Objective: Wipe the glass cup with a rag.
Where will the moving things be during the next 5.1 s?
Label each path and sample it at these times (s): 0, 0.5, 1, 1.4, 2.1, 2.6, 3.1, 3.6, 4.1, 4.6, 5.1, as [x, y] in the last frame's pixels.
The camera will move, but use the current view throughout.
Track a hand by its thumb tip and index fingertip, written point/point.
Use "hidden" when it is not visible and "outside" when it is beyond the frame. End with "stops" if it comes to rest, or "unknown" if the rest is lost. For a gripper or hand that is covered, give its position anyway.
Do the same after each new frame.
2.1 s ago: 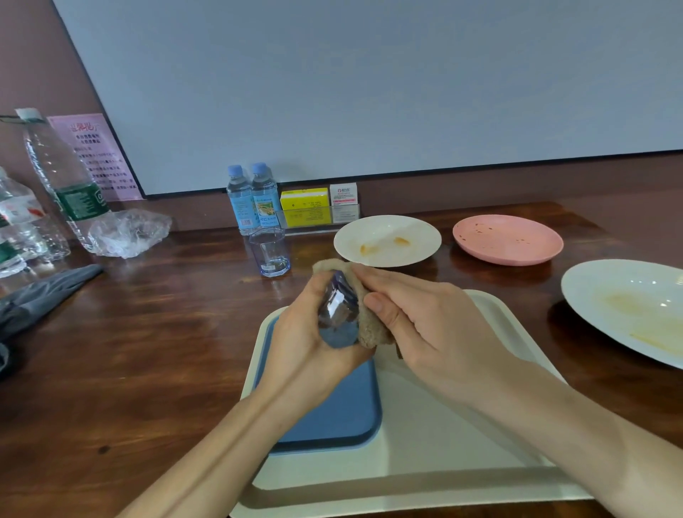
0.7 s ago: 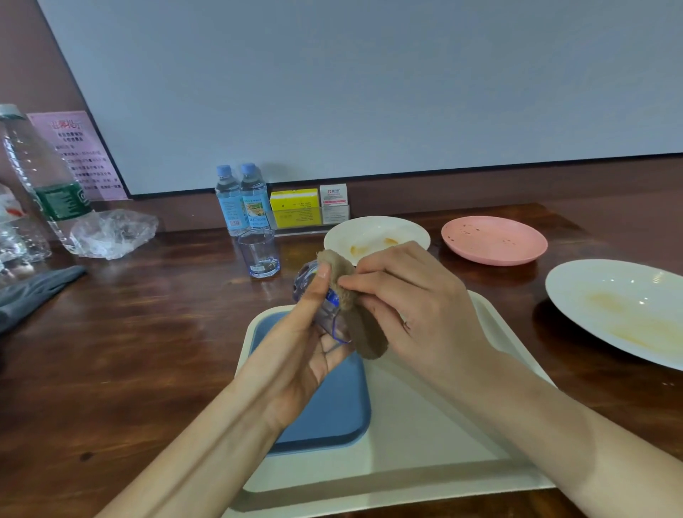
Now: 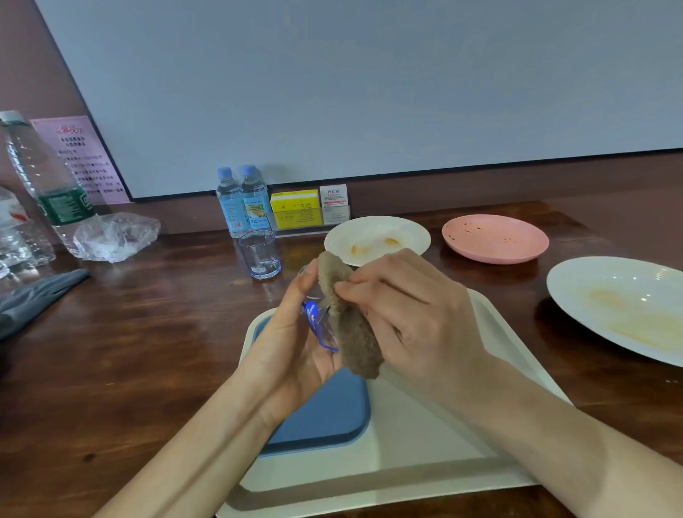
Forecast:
blue-tinted glass cup: [322, 320] [346, 308] [357, 316] [360, 314] [367, 336] [362, 329] [341, 301] [287, 310] [279, 316] stops
blue-tinted glass cup: [260, 255] [260, 255] [260, 255] [260, 255] [260, 255] [260, 255] [260, 255] [260, 255] [260, 255] [262, 254] [325, 177]
brown rag: [349, 317] [383, 304] [397, 314] [393, 309] [369, 311] [376, 307] [364, 326] [370, 280] [367, 282] [352, 307] [417, 223]
left hand: [321, 266]/[362, 280] [349, 277]/[374, 285] [356, 293]/[375, 291] [378, 348]/[354, 310] [387, 367]/[370, 315] [379, 351]/[366, 316] [328, 343]/[321, 278] [318, 325]/[281, 304] [255, 256]/[241, 253] [283, 258]/[246, 249] [345, 207]/[324, 154]
right hand: [369, 277]/[354, 278] [397, 279]/[380, 272] [396, 282]/[386, 281] [396, 281]/[388, 280] [389, 291]/[374, 291] [392, 286]/[380, 283] [359, 328]/[341, 318] [374, 266]/[356, 261] [370, 255]/[349, 258] [346, 281]/[351, 272] [405, 188]/[405, 187]

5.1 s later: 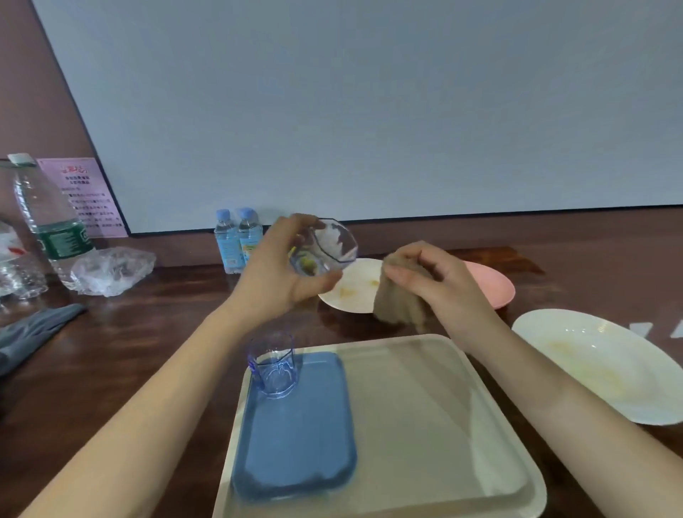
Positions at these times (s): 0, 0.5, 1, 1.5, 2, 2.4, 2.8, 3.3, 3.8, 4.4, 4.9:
blue-tinted glass cup: [322, 248] [370, 274] [365, 277] [366, 279] [364, 277] [357, 274] [355, 271] [352, 271] [352, 266] [362, 276] [365, 278]
brown rag: [399, 296] [408, 250] [402, 283] [402, 281] [394, 290] [370, 284] [362, 283] [359, 283] [357, 275] [396, 285] [401, 274]
left hand: [339, 274]/[322, 229] [386, 299]/[373, 252] [381, 302]/[368, 256] [383, 304]/[376, 260] [381, 302]/[375, 253] [372, 300]/[368, 249] [372, 297]/[364, 248] [372, 295]/[358, 245] [373, 291]/[362, 237] [380, 302]/[365, 248] [383, 303]/[372, 252]
right hand: [390, 266]/[390, 265] [403, 216]/[405, 219] [386, 265]/[376, 270] [396, 272]/[385, 261] [404, 277]/[380, 283] [392, 295]/[349, 290] [371, 300]/[352, 280] [366, 305]/[344, 272] [374, 293]/[334, 268] [389, 278]/[378, 263] [394, 258]/[388, 249]

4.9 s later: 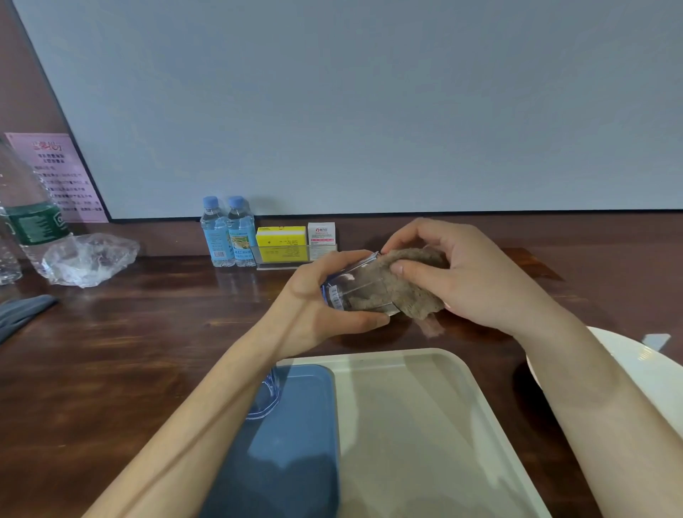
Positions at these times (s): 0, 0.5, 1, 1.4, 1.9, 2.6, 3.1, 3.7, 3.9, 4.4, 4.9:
blue-tinted glass cup: [360, 286] [354, 283] [354, 279] [354, 279] [357, 284] [346, 282] [353, 270] [358, 267] [349, 273] [344, 273] [344, 270]
brown rag: [403, 286] [379, 294] [373, 276] [381, 275] [382, 278] [367, 285] [375, 273] [372, 269] [359, 280] [346, 285] [346, 284]
left hand: [380, 317]/[369, 255] [374, 315]/[364, 251] [373, 312]/[362, 250] [374, 310]/[365, 250] [373, 316]/[366, 251] [366, 317]/[363, 253] [378, 297]/[355, 225] [352, 247]/[353, 238] [327, 230]/[348, 262] [322, 230]/[359, 257] [329, 231]/[360, 253]
right hand: [396, 265]/[389, 254] [390, 291]/[355, 279] [377, 282]/[378, 270] [384, 266]/[389, 262] [381, 287]/[368, 279] [366, 300]/[359, 312] [366, 283]/[352, 269] [362, 280]/[352, 263] [354, 301]/[335, 280] [356, 297]/[348, 296] [358, 292]/[366, 300]

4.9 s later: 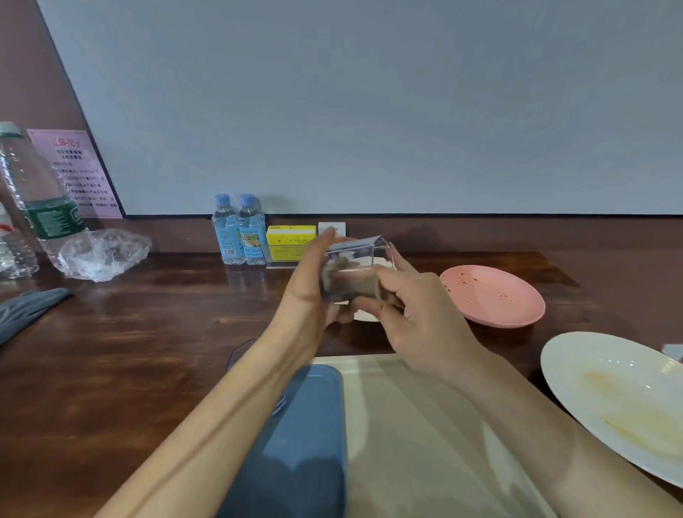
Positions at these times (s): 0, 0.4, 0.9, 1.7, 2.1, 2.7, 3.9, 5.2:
blue-tinted glass cup: [355, 270] [360, 277] [352, 273] [353, 279] [356, 272] [357, 260] [352, 246] [367, 284]
brown rag: [357, 284] [372, 279] [356, 291] [356, 297] [356, 289] [361, 276] [398, 273] [386, 255]
left hand: [341, 230]/[371, 252] [331, 244]/[346, 255] [325, 234]/[346, 248] [327, 234]/[349, 260] [331, 220]/[352, 252] [330, 221]/[359, 250] [362, 236]/[356, 235] [353, 239]/[372, 270]
right hand: [369, 293]/[378, 301] [358, 293]/[346, 273] [347, 300]/[345, 295] [345, 305]/[343, 300] [347, 298]/[331, 275] [355, 286]/[339, 262] [390, 266]/[375, 249] [395, 265]/[374, 235]

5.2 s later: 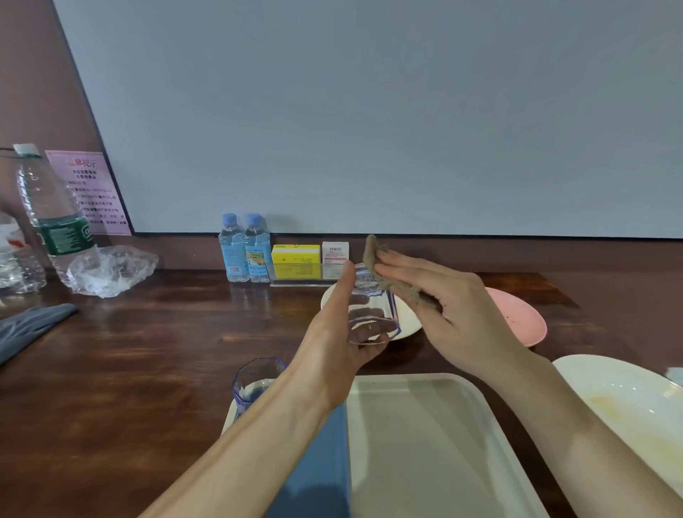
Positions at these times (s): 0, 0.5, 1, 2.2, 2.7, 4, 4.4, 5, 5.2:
brown rag: [391, 278] [376, 277] [373, 285] [400, 268] [383, 287] [384, 292] [392, 276] [375, 316] [400, 268]
left hand: [358, 262]/[376, 291] [363, 263]/[379, 282] [356, 258]/[376, 285] [360, 267]/[393, 294] [357, 264]/[389, 285] [354, 265]/[387, 284] [366, 251]/[395, 287] [348, 258]/[387, 282] [376, 253]/[404, 286]
right hand: [399, 287]/[379, 258] [404, 292]/[365, 272] [402, 292]/[366, 280] [419, 283]/[388, 265] [400, 295]/[375, 293] [394, 296]/[374, 295] [397, 284]/[379, 280] [389, 322]/[366, 324] [405, 277]/[387, 268]

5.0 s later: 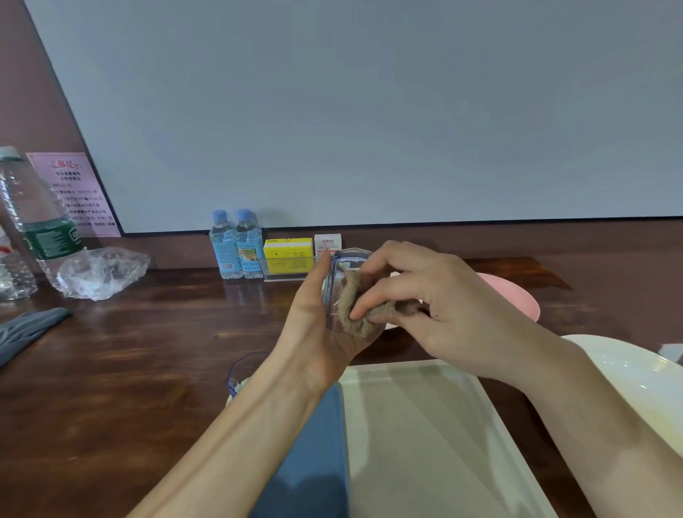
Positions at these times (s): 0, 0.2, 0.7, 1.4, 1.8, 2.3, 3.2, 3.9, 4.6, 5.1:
blue-tinted glass cup: [351, 292] [370, 297] [371, 301] [370, 295] [366, 296] [363, 288] [368, 295] [368, 295] [368, 289] [378, 302]
brown rag: [365, 304] [389, 255] [383, 261] [392, 269] [386, 282] [393, 264] [390, 282] [396, 264] [401, 286] [384, 260]
left hand: [337, 248]/[377, 271] [364, 242]/[394, 273] [366, 248]/[394, 271] [349, 251]/[391, 271] [349, 251]/[385, 263] [354, 239]/[390, 259] [360, 244]/[393, 262] [346, 246]/[387, 259] [353, 238]/[402, 265] [404, 314]/[392, 274]
right hand: [379, 309]/[356, 313] [395, 264]/[376, 256] [395, 273]/[375, 265] [393, 276]/[377, 271] [385, 286]/[369, 282] [391, 271]/[378, 265] [388, 283]/[373, 274] [392, 274]/[376, 267] [396, 282]/[382, 280] [400, 267]/[375, 248]

